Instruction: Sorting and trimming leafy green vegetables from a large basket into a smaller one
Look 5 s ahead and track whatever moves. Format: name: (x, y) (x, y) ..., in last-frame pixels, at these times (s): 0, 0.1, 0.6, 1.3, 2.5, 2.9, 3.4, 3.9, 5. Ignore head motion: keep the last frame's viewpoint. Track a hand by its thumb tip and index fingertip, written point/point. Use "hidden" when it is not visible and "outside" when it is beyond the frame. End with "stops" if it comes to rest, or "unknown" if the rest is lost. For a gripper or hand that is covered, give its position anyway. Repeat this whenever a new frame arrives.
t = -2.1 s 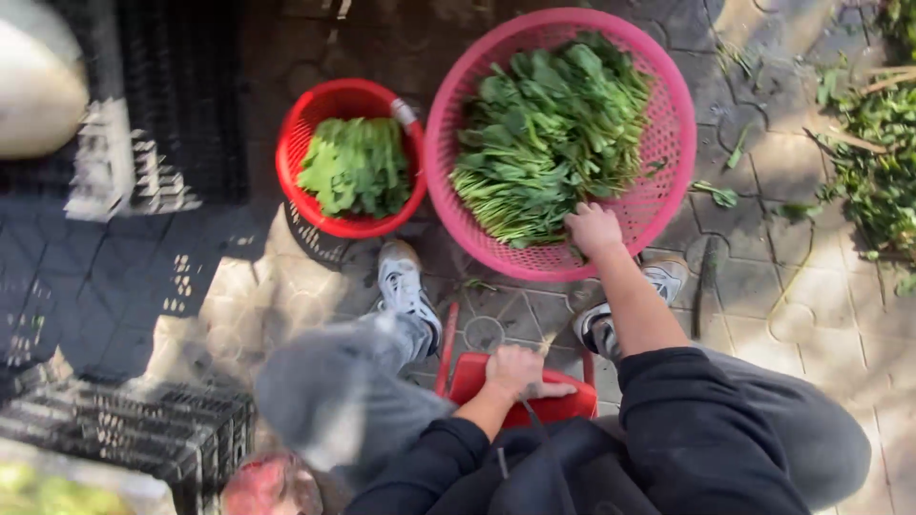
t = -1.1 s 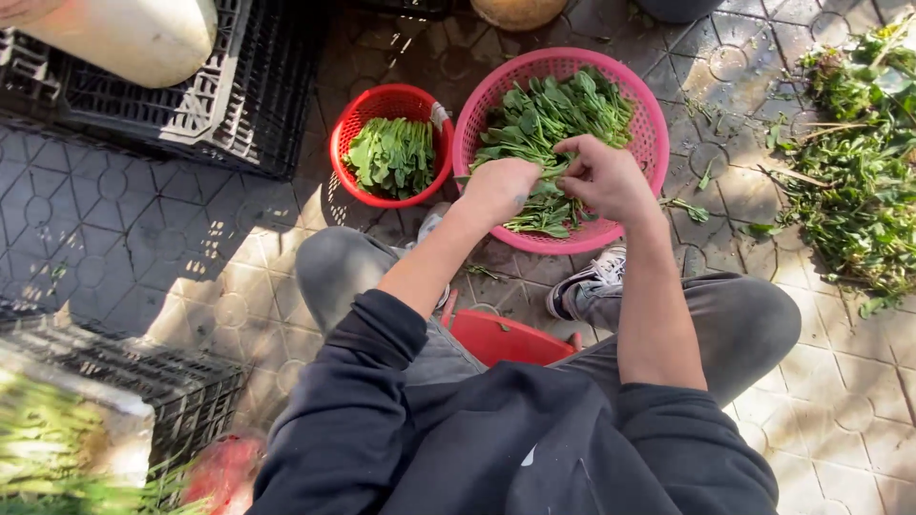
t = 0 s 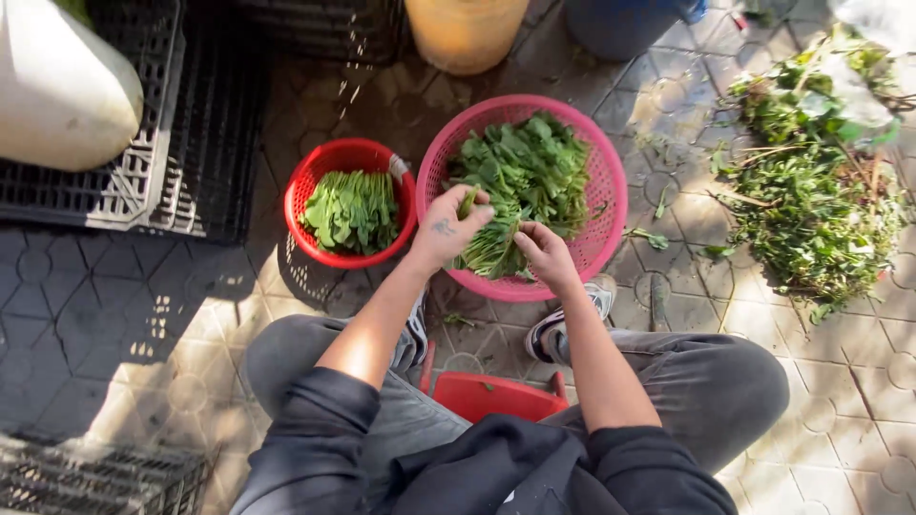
dark-bladed knife: (658, 303) (658, 303) hidden hidden (580, 276) (569, 288) (617, 258) (495, 286) (509, 227)
bunch of leafy greens: (467, 209) (488, 220) (462, 233) (487, 231) (558, 237) (550, 245) (487, 232) (426, 213) (404, 220)
left hand: (490, 211)/(487, 200) (502, 222)/(496, 209) (479, 218)/(479, 205) (501, 219)/(503, 214) (568, 236)/(569, 237) (563, 251)/(567, 252) (504, 214)/(515, 213) (424, 178)/(447, 164) (405, 181)/(415, 178)
right hand: (514, 235)/(511, 227) (513, 230)/(510, 220) (780, 284)/(790, 263) (646, 336)/(661, 338) (579, 248)/(573, 222) (579, 238)/(577, 223) (634, 235)/(593, 211) (505, 303)/(512, 289) (488, 214)/(489, 203)

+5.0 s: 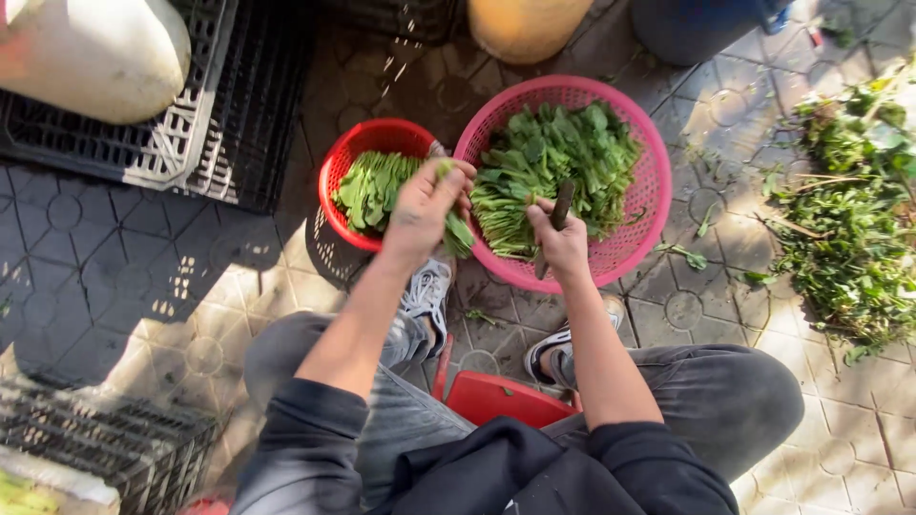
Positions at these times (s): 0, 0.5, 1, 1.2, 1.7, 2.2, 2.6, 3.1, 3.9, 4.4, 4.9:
dark-bladed knife: (554, 226) (565, 227) (535, 250) (529, 255) (578, 223) (588, 226) (570, 198) (535, 254) (585, 221) (592, 207) (538, 179)
bunch of leafy greens: (451, 207) (516, 231) (419, 168) (412, 170) (459, 191) (527, 234) (510, 221) (448, 179) (533, 223) (454, 193) (433, 186)
left hand: (458, 167)/(468, 165) (528, 200)/(539, 194) (406, 137)/(424, 133) (393, 136)/(410, 131) (469, 157)/(480, 154) (542, 216)/(548, 217) (521, 201)/(531, 202) (445, 146)/(458, 140) (542, 210)/(551, 210) (464, 166)/(475, 158) (427, 151)/(440, 145)
right hand: (531, 209)/(533, 198) (530, 216)/(533, 208) (510, 241)/(503, 235) (496, 252)/(496, 242) (550, 206)/(557, 194) (547, 217)/(555, 204) (535, 194)/(535, 182) (496, 251)/(494, 243) (550, 207)/(555, 199) (561, 197)/(562, 185) (519, 192)/(530, 200)

